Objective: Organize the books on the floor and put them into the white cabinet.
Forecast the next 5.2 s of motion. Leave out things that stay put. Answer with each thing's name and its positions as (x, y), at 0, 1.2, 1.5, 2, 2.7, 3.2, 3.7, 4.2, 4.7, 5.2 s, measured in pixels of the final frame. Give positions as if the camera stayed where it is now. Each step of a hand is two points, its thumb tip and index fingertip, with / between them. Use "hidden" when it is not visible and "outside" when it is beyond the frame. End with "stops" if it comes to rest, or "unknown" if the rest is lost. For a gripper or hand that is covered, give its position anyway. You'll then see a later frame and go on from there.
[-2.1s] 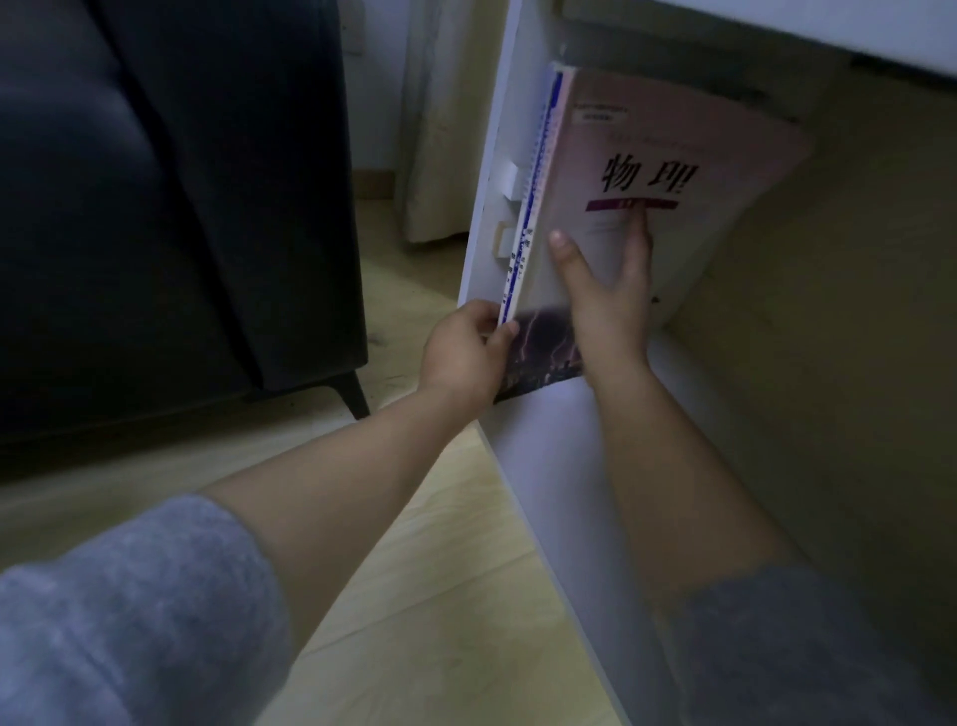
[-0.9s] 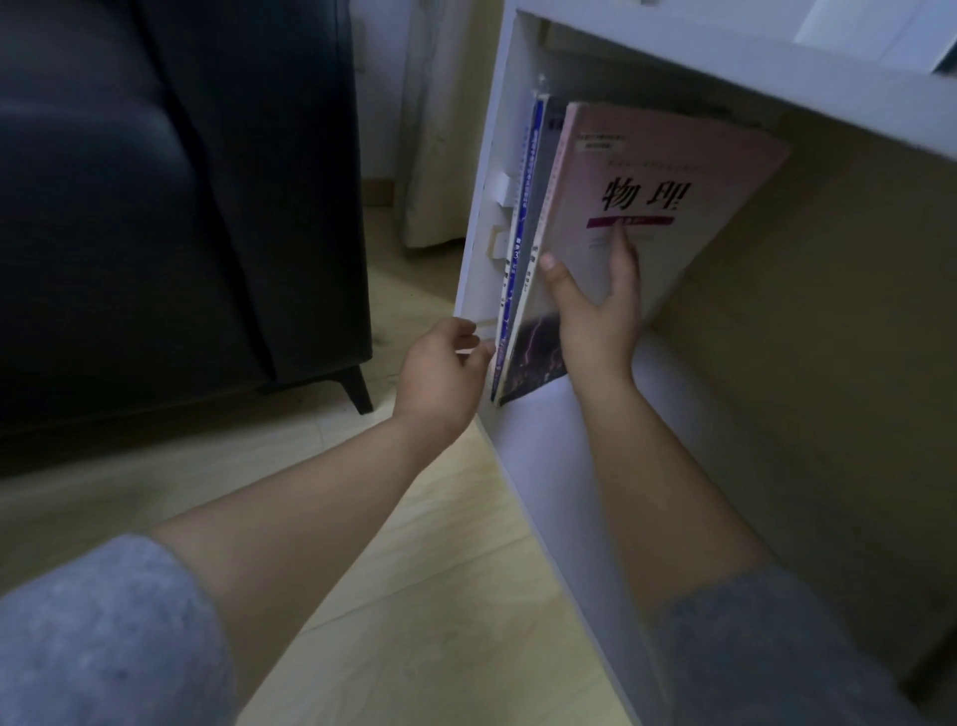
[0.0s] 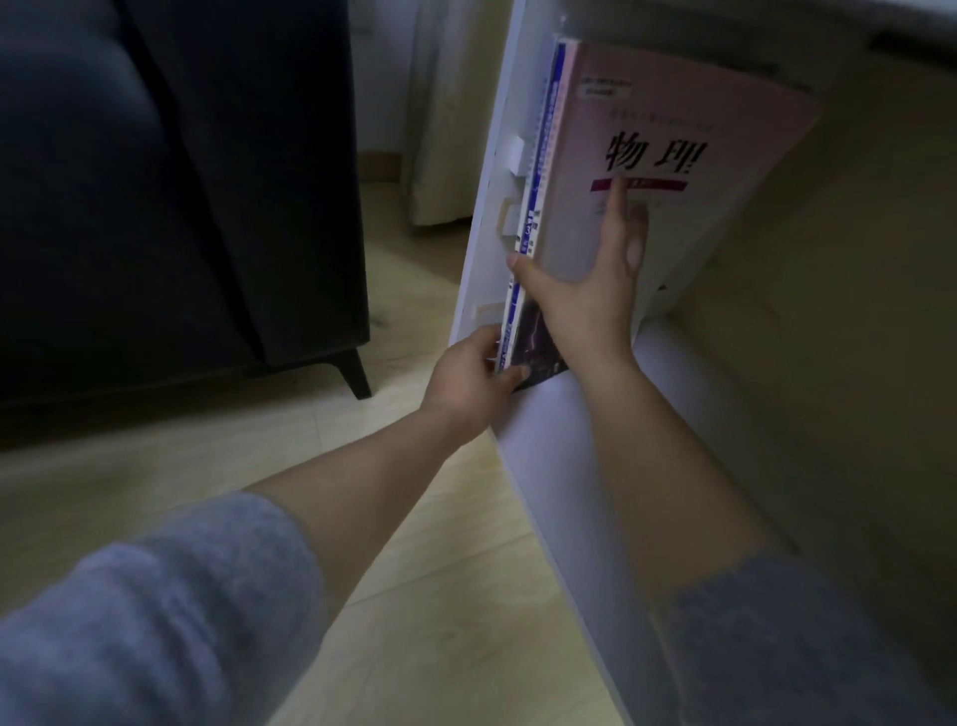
pink physics textbook bundle: (636, 207) (626, 216) (634, 213) (640, 219) (654, 243) (654, 243) hidden hidden hidden hidden
left hand: (524, 366)/(521, 335) (517, 355)/(524, 339) (527, 360)/(516, 333) (503, 373)/(483, 347) (375, 642)/(372, 618) outside unknown
right hand: (517, 250)/(627, 174) (524, 259)/(619, 184) (534, 243)/(628, 176) (575, 242)/(664, 203) (514, 602)/(535, 534) outside unknown

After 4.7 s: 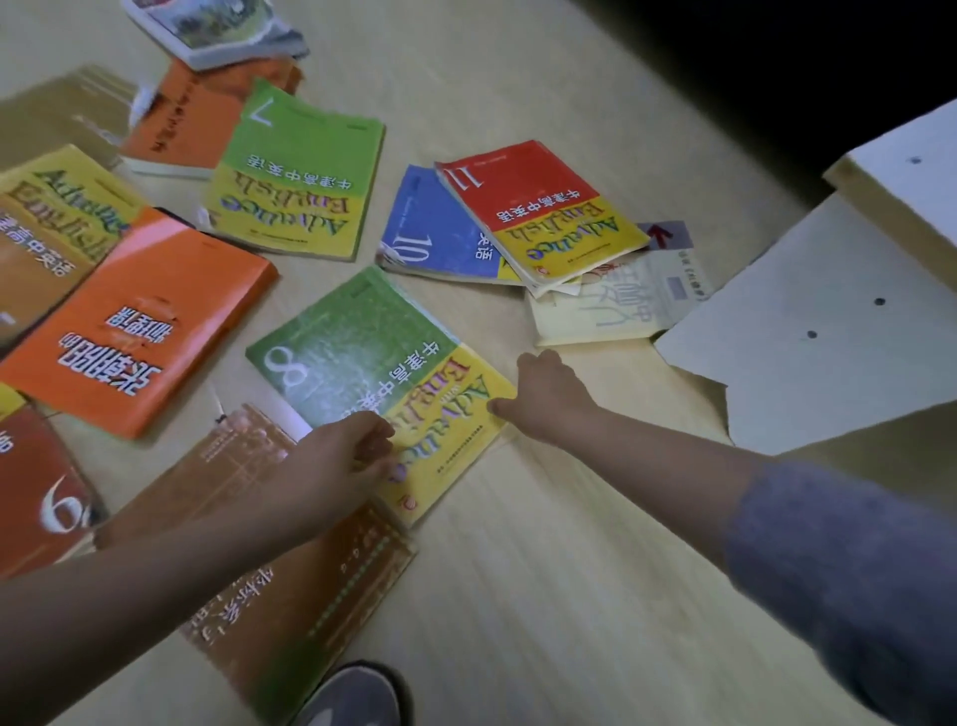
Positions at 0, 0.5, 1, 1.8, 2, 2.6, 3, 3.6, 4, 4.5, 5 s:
green and yellow English textbook 8: (381, 389) (434, 419) (549, 499) (547, 503) (574, 524) hidden hidden hidden (545, 495) stops
red and yellow English textbook 11: (541, 214) (541, 214) (541, 214) (551, 258) (527, 356) (551, 482) (544, 489) (551, 566) (587, 625) stops
blue and yellow English textbook 10: (446, 232) (446, 232) (446, 232) (446, 232) (446, 232) (446, 232) (446, 232) (446, 232) (446, 232) (446, 232) (546, 314)
left hand: (391, 458)/(394, 439) (419, 442)/(425, 416) (565, 302)/(561, 255) (570, 334)/(570, 337) (603, 444)/(599, 450) (672, 631)/(671, 614) (601, 438)/(605, 386) (585, 495)/(566, 435) (557, 380)/(548, 359) (496, 319)/(505, 297) (545, 396)/(557, 364)
right hand: (486, 399)/(521, 374) (543, 426)/(544, 413) (672, 489)/(665, 463) (671, 493)/(666, 465) (684, 493)/(698, 478) (712, 491)/(714, 491) (691, 560)/(695, 567) (678, 519)/(678, 477) (627, 582)/(630, 480) (630, 575)/(621, 464) (630, 545)/(637, 455)

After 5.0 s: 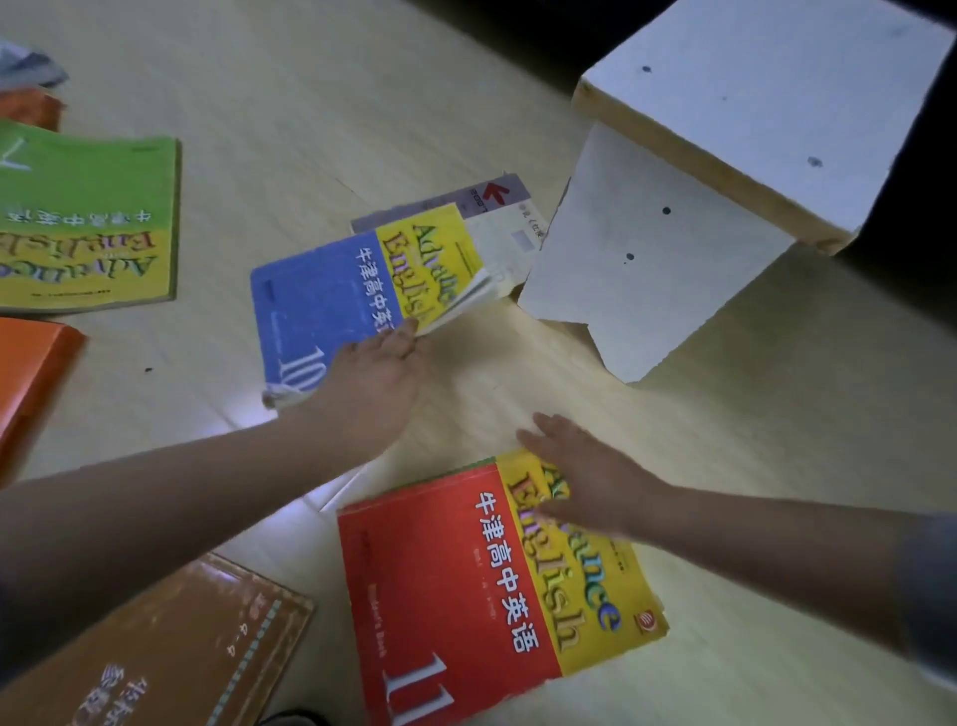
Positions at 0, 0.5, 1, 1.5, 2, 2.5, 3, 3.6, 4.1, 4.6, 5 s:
red and yellow English textbook 11: (501, 581) (501, 581) (501, 581) (501, 581) (501, 581) outside outside outside (432, 500) (622, 269) (618, 284)
blue and yellow English textbook 10: (371, 299) (451, 430) (455, 418) (503, 567) (504, 594) (507, 583) (526, 582) (531, 561) (562, 403) (591, 388) (591, 397)
left hand: (405, 382)/(413, 346) (546, 544)/(550, 482) (451, 418)/(438, 388) (471, 473)/(448, 467) (485, 506)/(487, 452) (467, 499)/(434, 488) (476, 500)/(449, 506) (490, 504)/(501, 490) (490, 401)/(491, 369) (513, 385)/(504, 353) (489, 412)/(487, 375)
right hand: (525, 501)/(515, 412) (563, 439)/(565, 460) (578, 427)/(566, 401) (646, 565)/(626, 542) (637, 591)/(668, 587) (627, 505)/(650, 502) (612, 590)/(597, 573) (600, 535)/(599, 534) (630, 409)/(628, 393) (638, 410)/(644, 372) (639, 432)/(633, 395)

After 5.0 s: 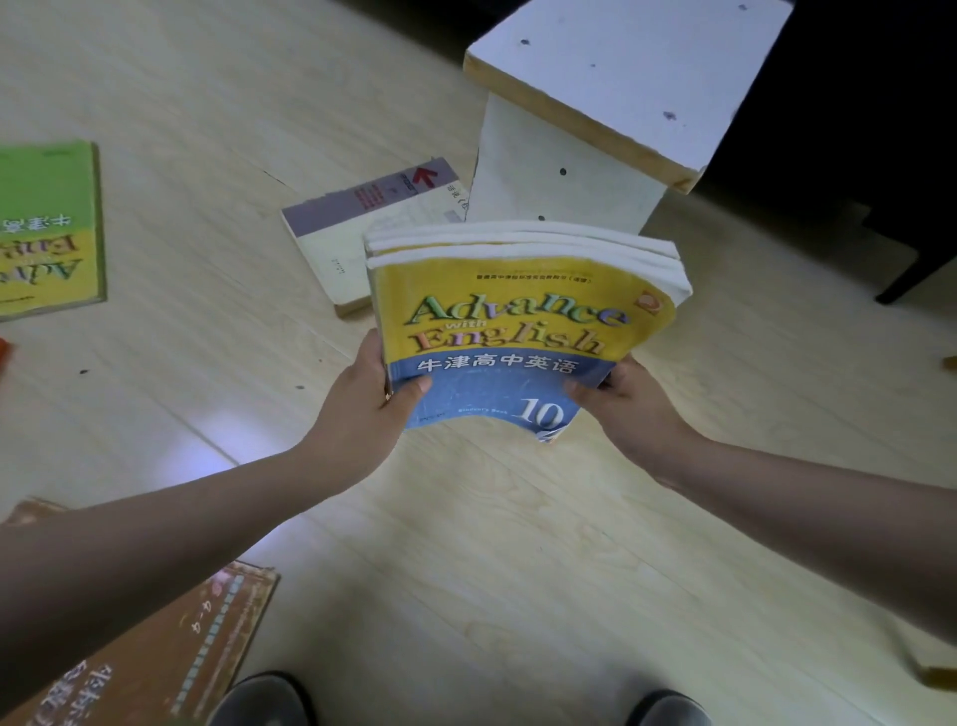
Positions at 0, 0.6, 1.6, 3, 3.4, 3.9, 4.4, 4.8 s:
blue and yellow English textbook 10: (511, 344) (640, 399) outside outside outside outside outside outside
left hand: (423, 371)/(418, 337) (534, 410)/(526, 386) outside outside outside outside outside outside
right hand: (564, 378)/(558, 347) (676, 425)/(673, 412) outside outside outside outside outside outside

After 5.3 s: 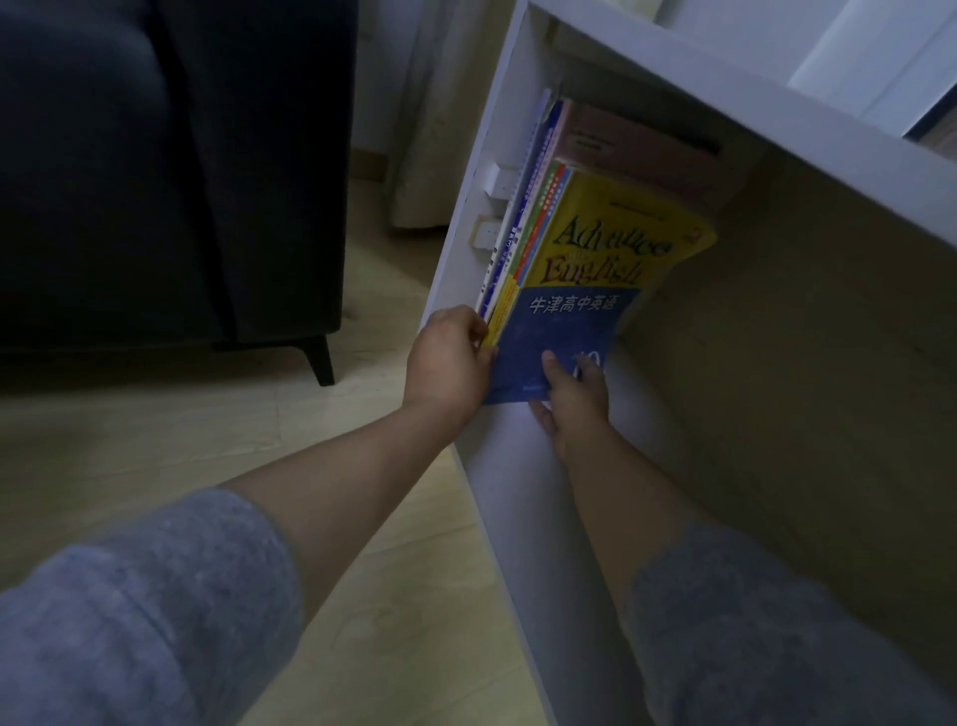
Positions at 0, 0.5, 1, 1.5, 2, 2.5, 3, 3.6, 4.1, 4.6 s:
left hand: (489, 343)/(481, 330) (480, 350)/(469, 339) (409, 402)/(394, 380) outside unknown
right hand: (541, 355)/(571, 352) (554, 379)/(575, 380) (496, 407)/(516, 396) outside unknown

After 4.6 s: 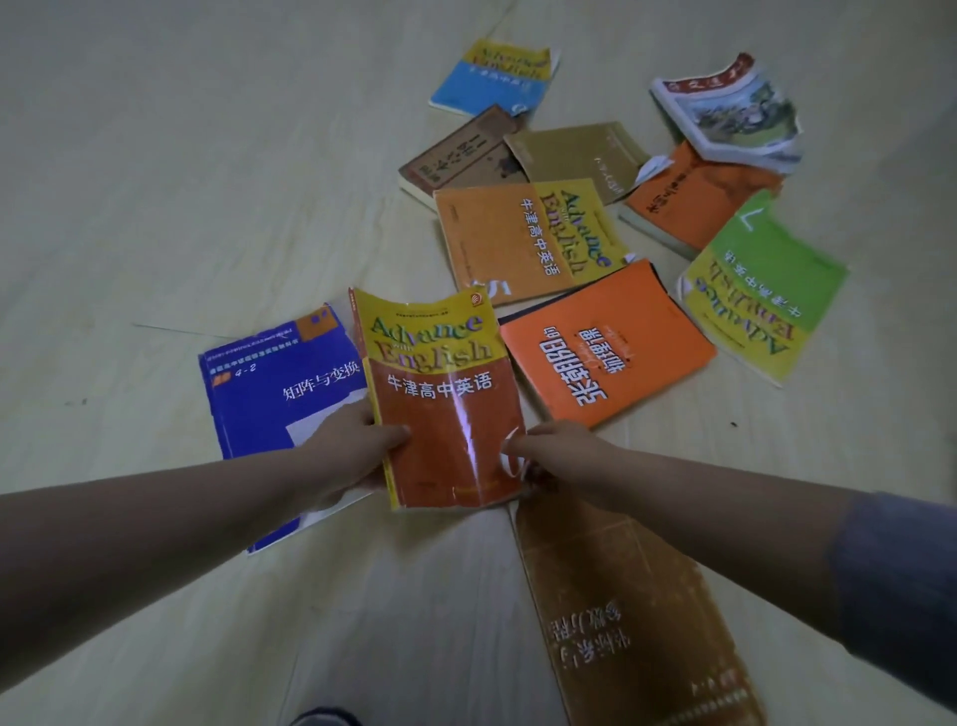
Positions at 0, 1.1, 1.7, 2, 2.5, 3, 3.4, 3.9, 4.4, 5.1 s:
red-brown and yellow English textbook 6: (441, 400) (657, 371) (662, 383) (664, 387) (696, 413) (839, 479) stops
light green and yellow English textbook 7: (766, 287) (766, 287) (767, 286) (797, 287) (906, 296) (843, 302) (879, 336) (722, 401) (673, 453) (668, 456)
left hand: (413, 424)/(418, 412) (576, 373)/(593, 361) (584, 386)/(586, 373) (588, 391)/(574, 384) (599, 387)/(571, 345) (733, 335)/(730, 242) (758, 296)/(743, 310) (674, 367)/(695, 370) (616, 398)/(626, 383) (461, 286)/(444, 286)
right hand: (500, 444)/(510, 456) (787, 369)/(787, 390) (765, 354)/(765, 363) (838, 344)/(842, 349) outside outside/(924, 231) outside (834, 344)/(824, 360) (758, 448)/(780, 438) (612, 320)/(603, 311)

